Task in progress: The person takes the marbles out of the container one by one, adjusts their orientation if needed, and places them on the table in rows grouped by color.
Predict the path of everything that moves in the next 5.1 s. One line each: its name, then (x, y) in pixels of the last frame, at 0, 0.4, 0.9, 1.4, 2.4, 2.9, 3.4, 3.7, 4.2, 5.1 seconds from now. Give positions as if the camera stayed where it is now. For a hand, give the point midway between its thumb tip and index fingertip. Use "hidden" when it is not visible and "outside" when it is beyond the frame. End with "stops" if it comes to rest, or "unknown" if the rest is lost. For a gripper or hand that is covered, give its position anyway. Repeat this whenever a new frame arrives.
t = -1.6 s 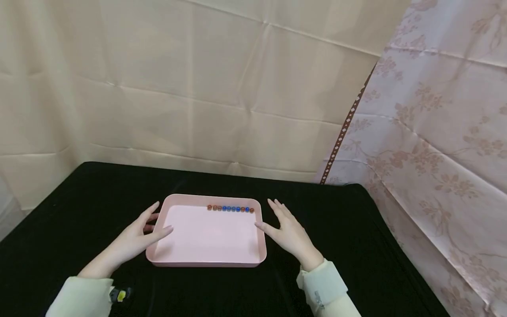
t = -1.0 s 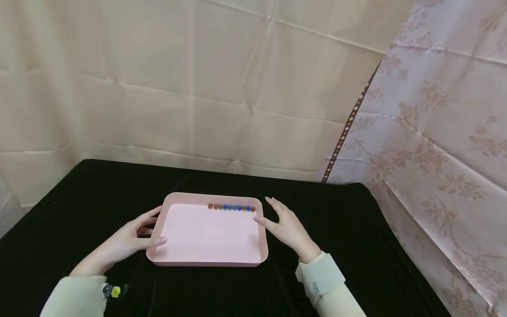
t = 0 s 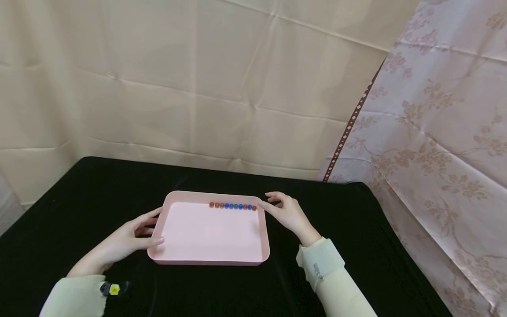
right hand: (264, 198) (261, 198) (258, 200) (255, 205) (254, 211) (253, 212) (254, 212) (254, 212) (256, 210) (265, 206)

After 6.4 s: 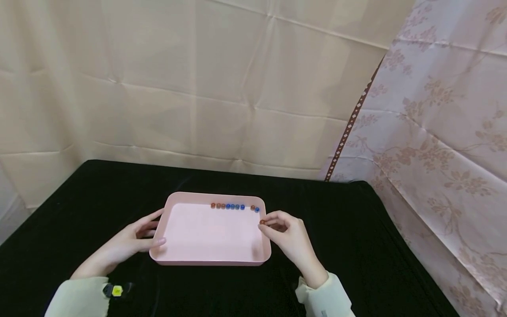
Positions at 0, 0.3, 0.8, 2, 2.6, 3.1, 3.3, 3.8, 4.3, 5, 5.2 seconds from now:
reddish-brown glass marble: (262, 222) (260, 226) (250, 234) (222, 268) (216, 277) (216, 284) (213, 290) stops
right hand: (261, 223) (259, 226) (249, 235) (220, 271) (215, 280) (216, 289) stops

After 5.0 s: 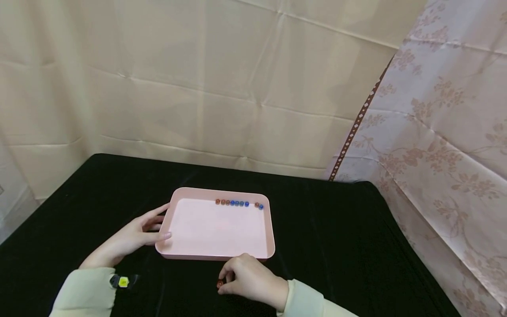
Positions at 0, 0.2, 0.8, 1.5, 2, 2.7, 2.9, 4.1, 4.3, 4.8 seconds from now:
right hand: (219, 288) (220, 287) (232, 264) (252, 222) (259, 209) (262, 200) (262, 200) (261, 205) stops

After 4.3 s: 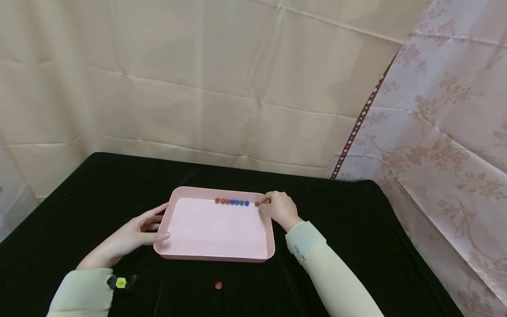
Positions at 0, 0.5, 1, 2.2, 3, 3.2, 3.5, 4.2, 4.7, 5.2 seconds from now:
blue glass marble: hidden hidden hidden (263, 207) (269, 200) (269, 199) (270, 200) (265, 211) (259, 223) (256, 231)
right hand: (261, 205) (262, 207) (259, 209) (262, 210) (268, 201) (269, 200) (269, 202) (265, 212) (258, 225) (255, 233)

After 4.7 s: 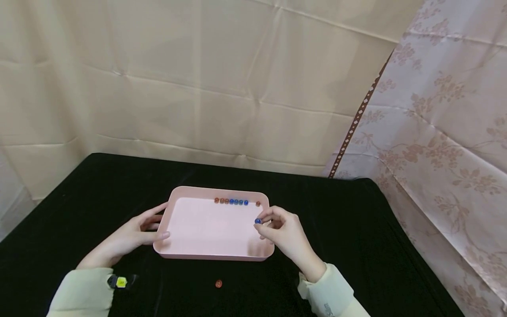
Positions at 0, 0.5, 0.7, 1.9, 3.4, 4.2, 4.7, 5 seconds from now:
blue glass marble: (258, 221) (256, 229) (254, 232) (241, 264) (228, 296) (220, 305) stops
right hand: (257, 223) (255, 231) (254, 234) (240, 267) (228, 299) (220, 306) stops

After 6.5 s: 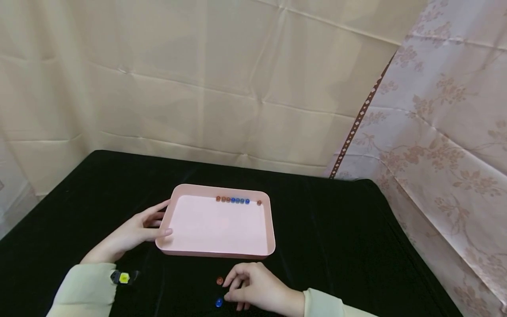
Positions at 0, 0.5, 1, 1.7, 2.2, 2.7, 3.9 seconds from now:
right hand: (225, 293) (235, 272) (246, 249) (261, 218) (266, 206) (266, 203) (261, 204)

